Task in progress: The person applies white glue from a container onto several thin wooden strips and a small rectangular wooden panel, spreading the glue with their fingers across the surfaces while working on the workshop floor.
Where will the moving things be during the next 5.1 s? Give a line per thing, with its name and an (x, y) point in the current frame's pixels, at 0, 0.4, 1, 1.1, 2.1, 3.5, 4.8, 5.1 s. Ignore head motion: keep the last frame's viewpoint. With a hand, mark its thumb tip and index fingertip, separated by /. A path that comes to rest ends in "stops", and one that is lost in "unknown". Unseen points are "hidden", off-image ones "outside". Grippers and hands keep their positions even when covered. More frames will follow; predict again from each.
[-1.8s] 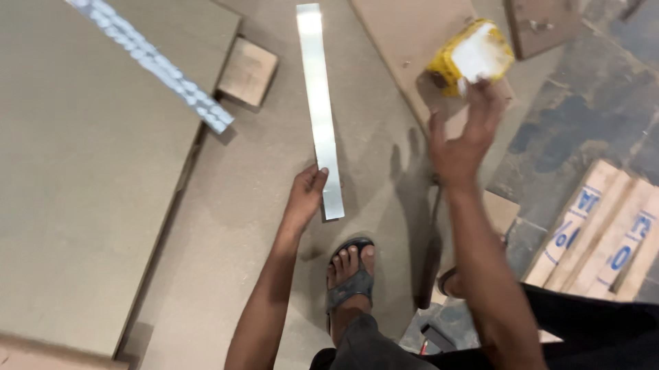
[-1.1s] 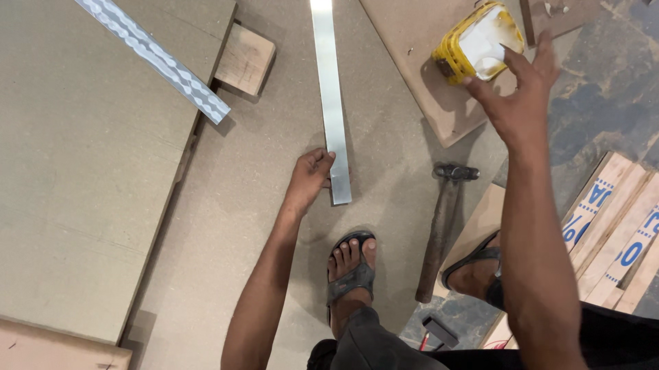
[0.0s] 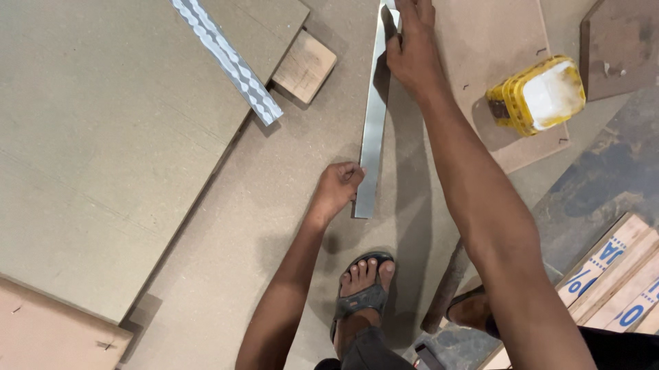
thin grey laminate strip: (376, 106) (377, 107) (376, 114) (376, 116) (375, 123) (381, 119) (371, 121) (370, 122)
left hand: (365, 169)/(368, 176) (365, 169)/(368, 175) (365, 172)/(368, 179) (365, 172)/(368, 180) (366, 178)/(370, 185) (367, 185)/(368, 186) (359, 192)/(360, 193) (360, 191)/(361, 192)
right hand: (399, 41)/outside (398, 36)/outside (395, 61)/(387, 24) (395, 65)/(386, 28) (385, 142)/(374, 108) (504, 139)/(533, 113) (398, 60)/(400, 28) (398, 52)/(400, 37)

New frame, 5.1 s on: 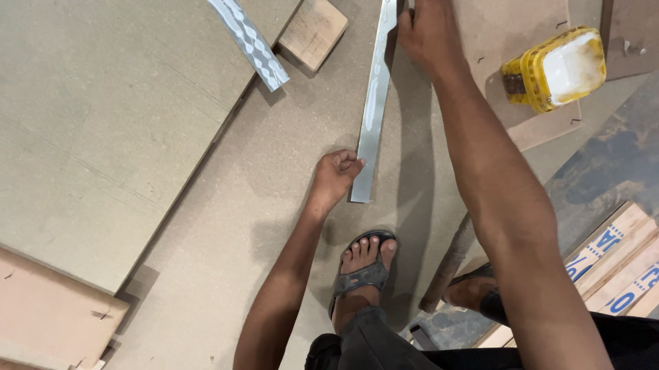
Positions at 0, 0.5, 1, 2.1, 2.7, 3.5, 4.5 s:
thin grey laminate strip: (376, 89) (375, 93) (372, 97) (372, 105) (372, 101) (366, 71) (370, 58)
left hand: (363, 162)/(364, 163) (364, 162)/(364, 163) (363, 162)/(364, 163) (363, 165)/(365, 166) (362, 163)/(363, 166) (370, 127)/(372, 126) (372, 111)/(379, 106)
right hand: (408, 14)/outside (403, 45)/(398, 7) (391, 81)/(387, 36) (382, 148)/(382, 110) (416, 156)/(423, 123) (556, 129)/(595, 96) (522, 132)/(552, 90)

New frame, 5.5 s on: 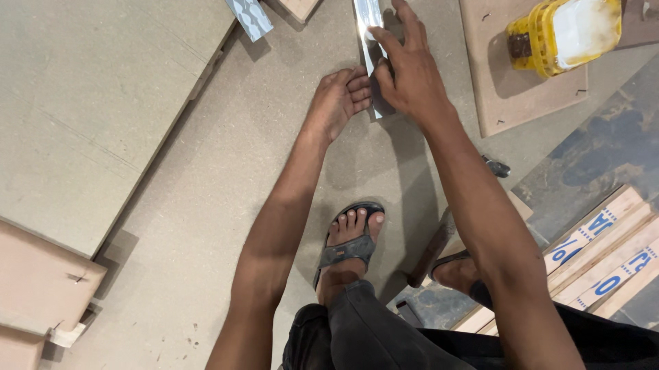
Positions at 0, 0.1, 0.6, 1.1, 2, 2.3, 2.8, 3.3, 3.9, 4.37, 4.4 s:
thin grey laminate strip: (368, 18) (369, 20) (371, 31) (373, 40) (369, 46) (369, 42) (364, 45) stops
left hand: (350, 66)/(371, 70) (350, 66)/(371, 70) (348, 68)/(369, 67) (347, 67)/(366, 63) (347, 71)/(361, 60) (357, 74)/(363, 58) (361, 73)/(365, 63) (359, 73)/(362, 62) (359, 74)/(361, 64) (356, 83)/(358, 72) (355, 86)/(357, 75)
right hand: (386, 66)/(371, 30) (387, 72)/(373, 34) (389, 101)/(375, 64) (394, 128)/(378, 87) (410, 135)/(397, 103) (398, 80)/(384, 35) (380, 73)/(375, 27) (388, 104)/(379, 56) (394, 134)/(387, 91) (408, 143)/(401, 108) (409, 139)/(402, 101)

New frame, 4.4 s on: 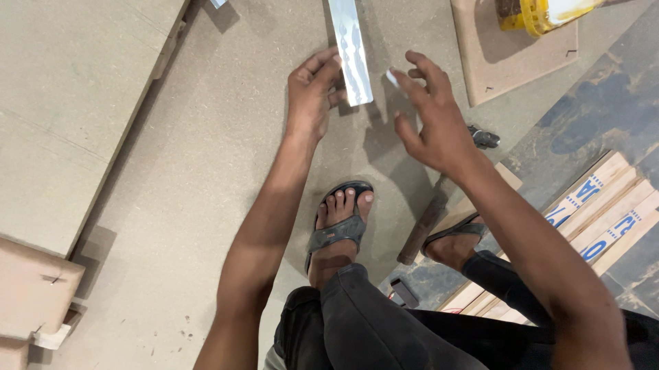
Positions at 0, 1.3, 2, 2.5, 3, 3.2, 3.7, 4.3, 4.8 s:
thin grey laminate strip: (345, 18) (340, 36) (338, 21) (333, 28) outside outside outside outside outside
left hand: (339, 62)/(341, 50) (330, 101)/(336, 94) (337, 109)/(339, 94) (341, 113)/(346, 97) (284, 48)/(279, 46) (286, 45)/(277, 44) (287, 37)/(280, 39) (296, 27)/(290, 32) (305, 15)/(294, 14)
right hand: (399, 117)/(390, 77) (403, 105)/(392, 60) (403, 63)/(425, 13) (341, 49)/outside outside outside outside outside outside

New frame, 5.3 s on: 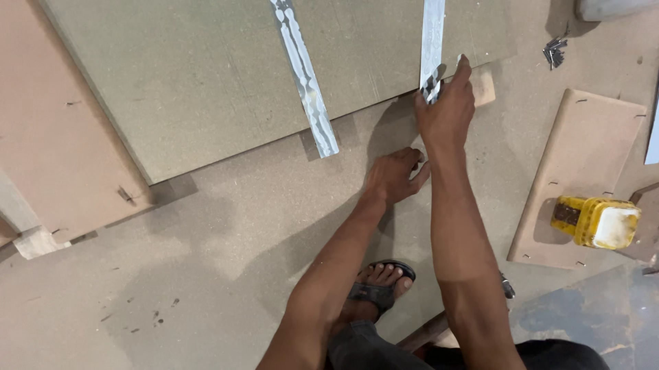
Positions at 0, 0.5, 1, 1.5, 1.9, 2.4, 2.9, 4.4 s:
thin grey laminate strip: (432, 26) (416, 39) (284, 56) (269, 58) (158, 29) stops
yellow glue tub: (597, 223) (597, 223) (597, 223) (597, 223) (597, 223) (557, 195) (633, 253) (626, 246)
small rectangular wooden panel: (579, 175) (579, 175) (579, 175) (579, 175) (579, 175) (579, 175) (526, 186) (491, 176)
left hand: (429, 167)/(419, 160) (432, 167)/(428, 161) (411, 196)/(412, 184) (351, 230)/(352, 222) (368, 228)/(364, 225) (455, 214)/(458, 205) (521, 190)/(532, 155) (475, 182)/(468, 162)
right hand: (417, 95)/(468, 54) (418, 108)/(452, 74) (312, 123)/(330, 68) (282, 141)/(298, 98) (410, 189)/(436, 156) (518, 207)/(610, 205) (602, 252)/outside (511, 197)/(560, 194)

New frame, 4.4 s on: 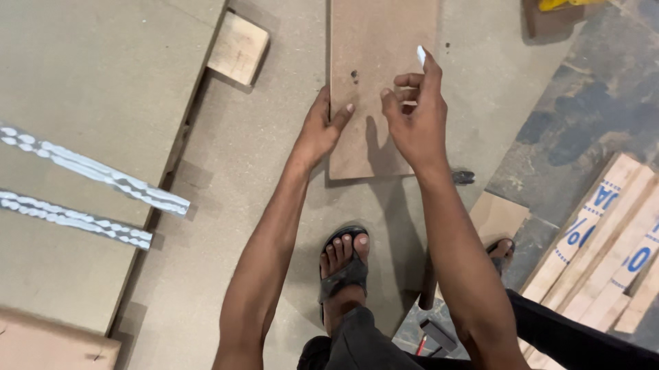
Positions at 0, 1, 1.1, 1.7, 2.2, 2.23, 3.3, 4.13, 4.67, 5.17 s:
small rectangular wooden panel: (381, 72) (413, 72) (413, 72) (413, 72) (413, 72) (413, 72) (413, 72) (413, 72) (413, 72) (410, 54)
left hand: (353, 104)/(342, 86) (474, 160)/(484, 120) (463, 145)/(468, 104) (342, 67)/(339, 31) (339, 71)/(346, 39) (338, 72)/(346, 40) (336, 74)/(346, 43) (326, 87)/(343, 57) (325, 163)/(335, 134) (353, 166)/(337, 121)
right hand: (388, 92)/(424, 48) (558, 42)/(604, 19) (571, 34)/(612, 19) (570, 41)/(587, 11) outside outside (393, 38)/(387, 2) (365, 150)/(366, 109) (359, 207)/(355, 170) (415, 128)/(458, 95)

